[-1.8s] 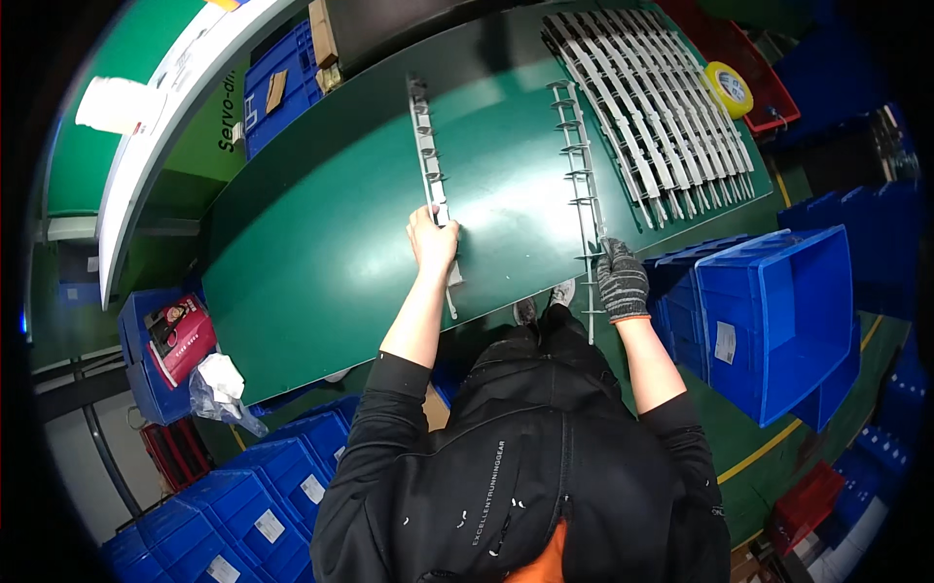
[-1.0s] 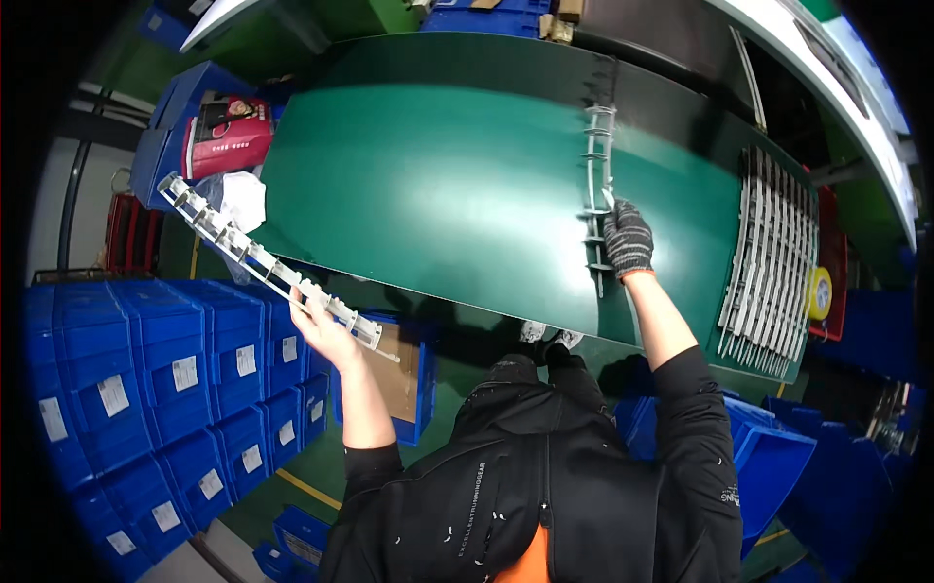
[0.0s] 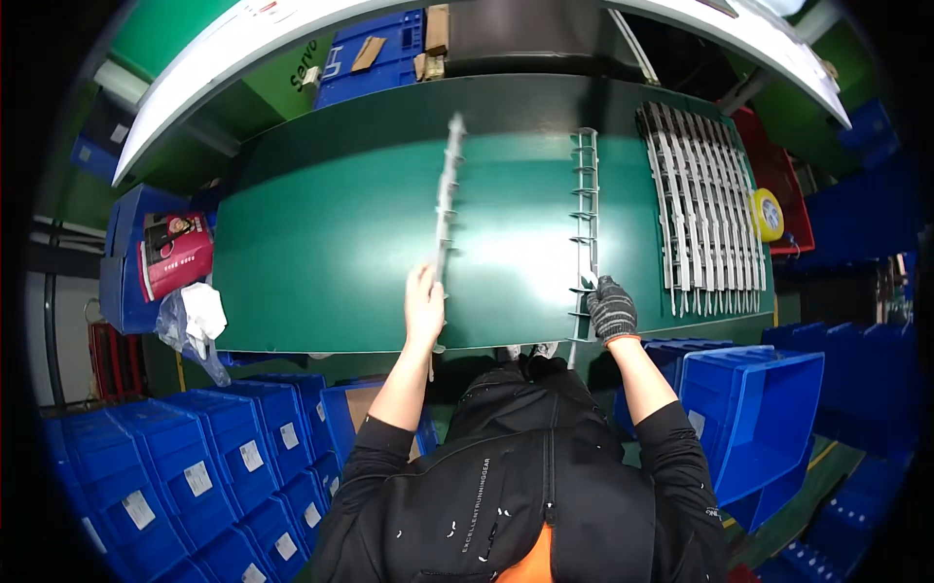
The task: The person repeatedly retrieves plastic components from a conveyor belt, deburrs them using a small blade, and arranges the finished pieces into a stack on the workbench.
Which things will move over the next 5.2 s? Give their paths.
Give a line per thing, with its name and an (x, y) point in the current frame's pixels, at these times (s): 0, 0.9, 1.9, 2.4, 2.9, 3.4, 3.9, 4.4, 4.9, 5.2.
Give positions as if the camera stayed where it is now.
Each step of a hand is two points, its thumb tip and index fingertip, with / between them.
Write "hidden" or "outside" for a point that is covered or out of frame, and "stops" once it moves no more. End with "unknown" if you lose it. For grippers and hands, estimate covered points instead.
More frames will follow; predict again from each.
gray ribbed plastic strip: (444, 233) (593, 255) (604, 232) (614, 211) (658, 194) (672, 192) (651, 194) stops
gray ribbed plastic strip: (587, 233) (617, 262) (614, 232) (620, 213) (662, 195) (677, 193) (655, 194) stops
left hand: (435, 284)/(435, 265) (577, 273)/(581, 264) (588, 268)/(587, 251) (608, 236)/(591, 222) (640, 210)/(623, 195) (663, 223)/(628, 196) (652, 200)/(613, 181) (499, 114)/(496, 127) (487, 98)/(486, 113) (502, 145)/(498, 147)
right hand: (591, 295)/(600, 284) (615, 311)/(610, 302) (610, 288)/(624, 272) (610, 287)/(624, 266) (654, 279)/(656, 265) (660, 279)/(661, 266) (661, 290)/(661, 276) (600, 311)/(595, 274) (600, 360)/(569, 354) (579, 300)/(567, 267)

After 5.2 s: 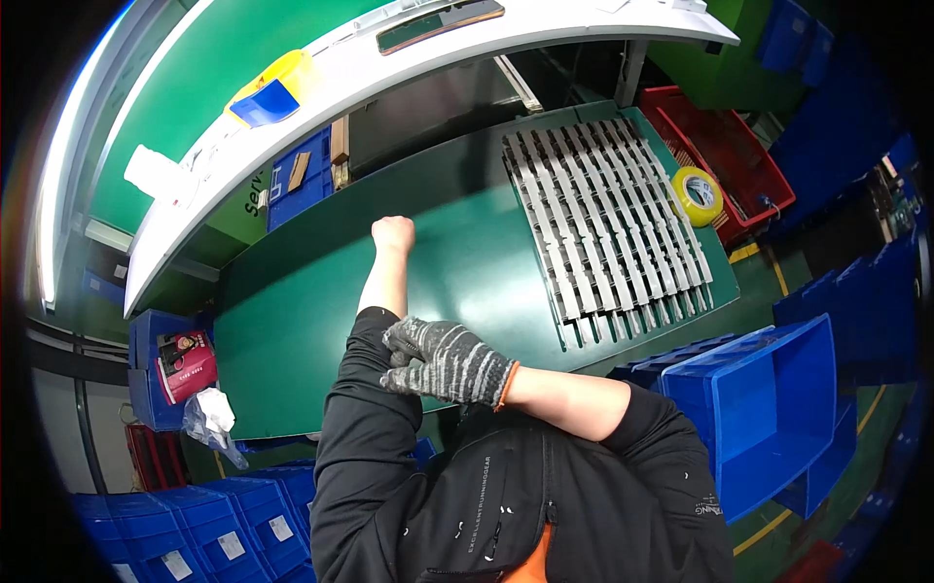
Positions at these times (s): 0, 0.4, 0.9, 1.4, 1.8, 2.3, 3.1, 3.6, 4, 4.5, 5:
small deburring blade: hidden hidden hidden hidden hidden (701, 258) (594, 317) (522, 352) (521, 344) (519, 343) (533, 333)
left hand: (400, 231)/(400, 233) (406, 239)/(404, 239) (620, 295)/(618, 284) (710, 427)/(700, 409) (685, 429)/(694, 410) (620, 468)/(634, 459) (394, 201)/(422, 321) (457, 191)/(499, 232) (377, 159)/(370, 143) (439, 119)/(441, 106) (445, 158)/(442, 157)
right hand: (388, 376)/(394, 347) (394, 422)/(380, 402) (655, 176)/(653, 182) (733, 212)/(727, 213) (753, 216)/(755, 219) (739, 220)/(733, 220) (547, 340)/(543, 340) (520, 357)/(511, 361) (517, 355)/(509, 356) (506, 364)/(501, 363) (527, 343)/(519, 345)

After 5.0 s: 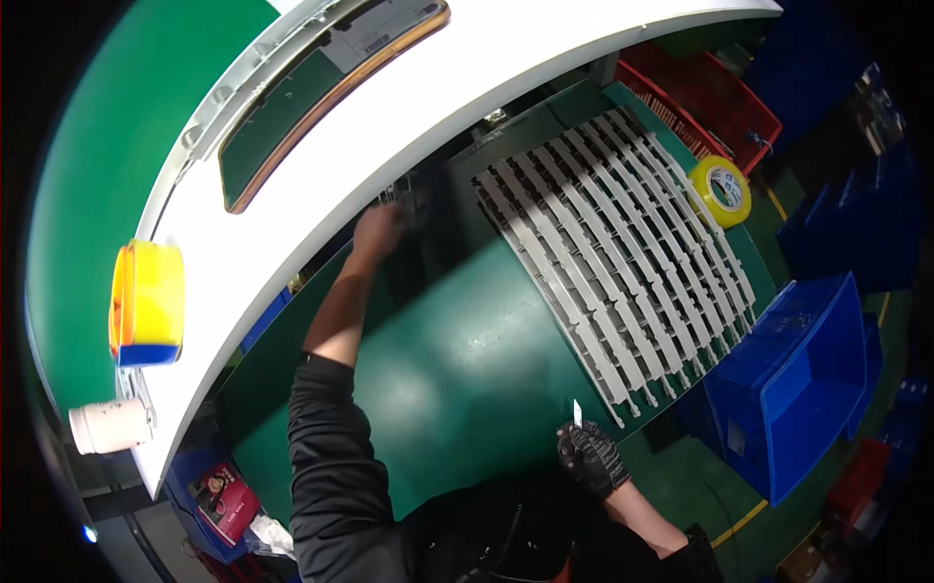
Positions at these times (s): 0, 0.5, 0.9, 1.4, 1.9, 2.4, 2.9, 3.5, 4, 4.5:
gray ribbed plastic strip: (388, 201) (440, 403) (446, 407) (427, 459) (490, 475) (485, 484) (465, 503) (465, 502) (463, 498) (483, 501)
gray ribbed plastic strip: (407, 207) (443, 382) stops
small deburring blade: (576, 415) (553, 424) (549, 445) (515, 410) (516, 426) (519, 406) (497, 445) (511, 455) (494, 478) (515, 448)
left hand: (405, 219)/(401, 216) (472, 461)/(474, 451) (454, 405)/(422, 400) (415, 463)/(433, 449) (490, 480)/(506, 470) (482, 489)/(497, 461) (466, 510)/(479, 483) (466, 510)/(481, 484) (465, 505)/(480, 482) (479, 504)/(497, 472)
right hand: (574, 429)/(565, 432) (551, 440)/(545, 444) (555, 462)/(550, 468) (518, 430)/(509, 433) (502, 459)/(492, 447) (495, 430)/(496, 434) (515, 455)/(516, 449) (525, 469)/(527, 464) (507, 484)/(511, 473) (510, 461)/(484, 457)

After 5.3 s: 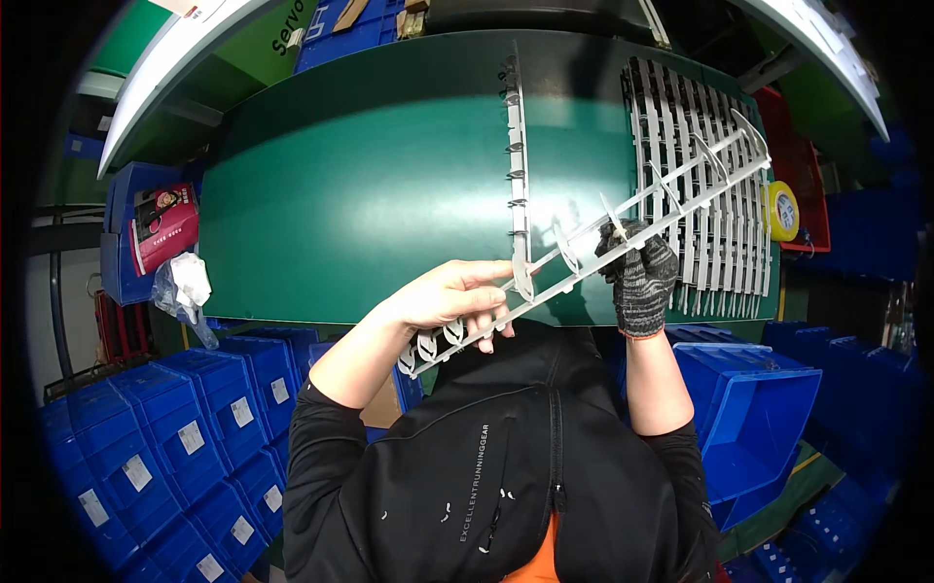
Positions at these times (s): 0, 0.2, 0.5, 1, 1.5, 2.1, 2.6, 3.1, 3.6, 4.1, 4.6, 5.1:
gray ribbed plastic strip: (584, 255) (585, 255) (584, 242) (531, 229) (548, 219) (529, 183) (534, 171) (576, 173) (501, 154) (434, 167) (444, 178) (444, 178)
gray ribbed plastic strip: (518, 168) (518, 168) (518, 168) (518, 168) (518, 168) (518, 168) (518, 168) (518, 168) (518, 168) (518, 164) (502, 195) (443, 240)
small deburring blade: (616, 233) (602, 241) (585, 242) (565, 219) (575, 220) (525, 232) (571, 254) (562, 186) (507, 229) (533, 203) (524, 229) (512, 266)
left hand: (502, 295)/(526, 276) (503, 294)/(530, 272) (504, 281)/(523, 272) (514, 287)/(512, 275) (526, 274)/(529, 246) (483, 233)/(493, 241) (485, 231)/(483, 243) (504, 256)/(511, 228) (442, 206)/(478, 214) (411, 227)/(432, 225) (382, 157)/(389, 149) (290, 161)/(292, 155)
right hand: (618, 238)/(609, 228) (605, 249)/(594, 243) (590, 253)/(581, 253) (580, 240)/(577, 245) (558, 237)/(561, 219) (536, 248)/(531, 248) (567, 245)/(549, 267) (564, 185)/(554, 189) (515, 242)/(519, 243) (518, 227)/(536, 203) (553, 263)/(540, 256) (513, 299)/(498, 297)

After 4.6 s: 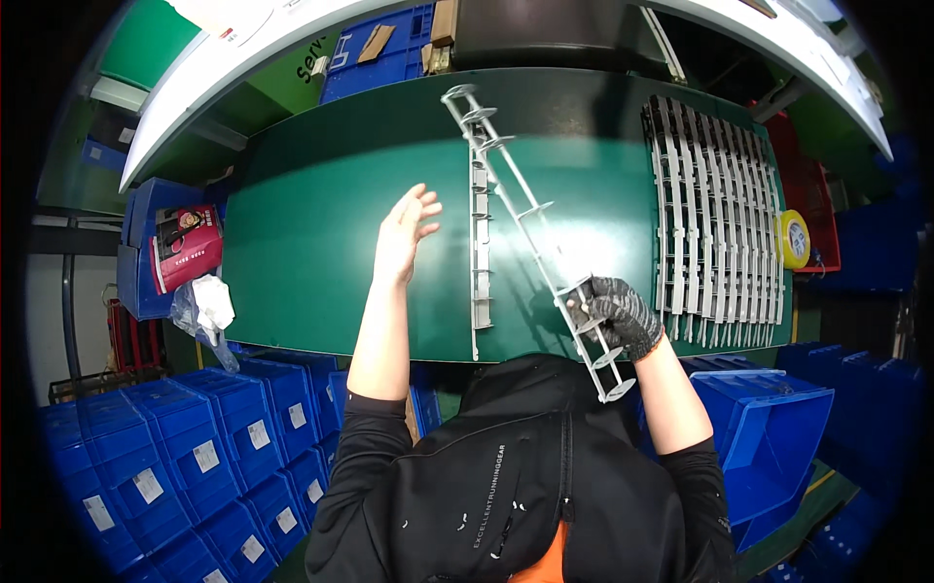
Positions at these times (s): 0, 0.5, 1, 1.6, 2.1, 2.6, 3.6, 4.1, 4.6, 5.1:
gray ribbed plastic strip: (537, 240) (492, 289) (392, 293) (303, 244) (522, 326) (544, 353) (533, 351) (543, 341) (529, 300) (385, 265)
small deburring blade: (555, 271) (547, 308) (546, 279) (581, 268) (564, 282) (572, 299) (564, 304) (588, 280) (588, 268) (587, 258)
left hand: (418, 198)/(423, 189) (328, 198)/(329, 192) (229, 188)/(251, 179) (62, 220)/(89, 198) (545, 232)/(543, 242) (575, 266)/(568, 282) (566, 270)/(562, 287) (565, 261)/(564, 280) (541, 256)/(529, 254) (162, 309)/(190, 334)
right hand: (586, 305)/(572, 297) (549, 340)/(533, 337) (544, 296)/(533, 307) (585, 287)/(572, 289) (565, 300)/(567, 303) (576, 316)/(582, 314) (567, 324)/(563, 310) (586, 300)/(584, 308) (586, 280)/(577, 283) (561, 273)/(546, 269)

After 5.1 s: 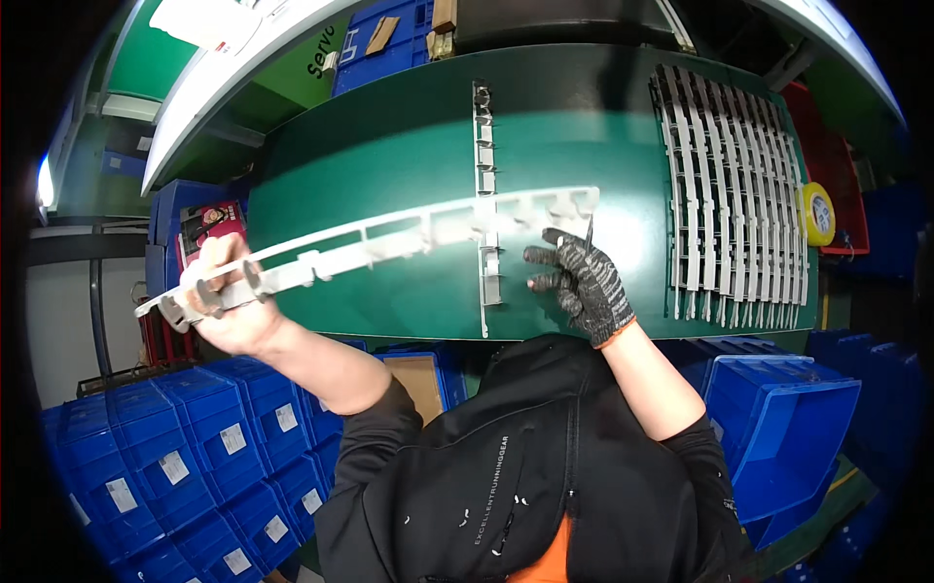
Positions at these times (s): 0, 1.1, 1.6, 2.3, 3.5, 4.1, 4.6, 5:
gray ribbed plastic strip: (382, 240) (518, 263) (516, 266) (514, 265) (556, 267) (626, 182) (612, 180) (601, 186)
small deburring blade: (590, 230) (557, 266) (582, 236) (561, 251) (623, 222) (596, 249) (572, 270) (572, 264)
left hand: (179, 287)/(204, 308) (522, 214)/(546, 239) (519, 221)/(541, 238) (515, 216)/(536, 237) (567, 252)/(567, 264) (499, 269)/(506, 291) (522, 249)/(523, 286) (548, 260)/(550, 282)
right hand: (562, 245)/(549, 242) (572, 274)/(582, 277) (587, 251)/(596, 258) (570, 269)/(581, 269) (605, 242)/(600, 240) (667, 223)/(661, 215) (585, 291)/(580, 285) (586, 275)/(586, 279)

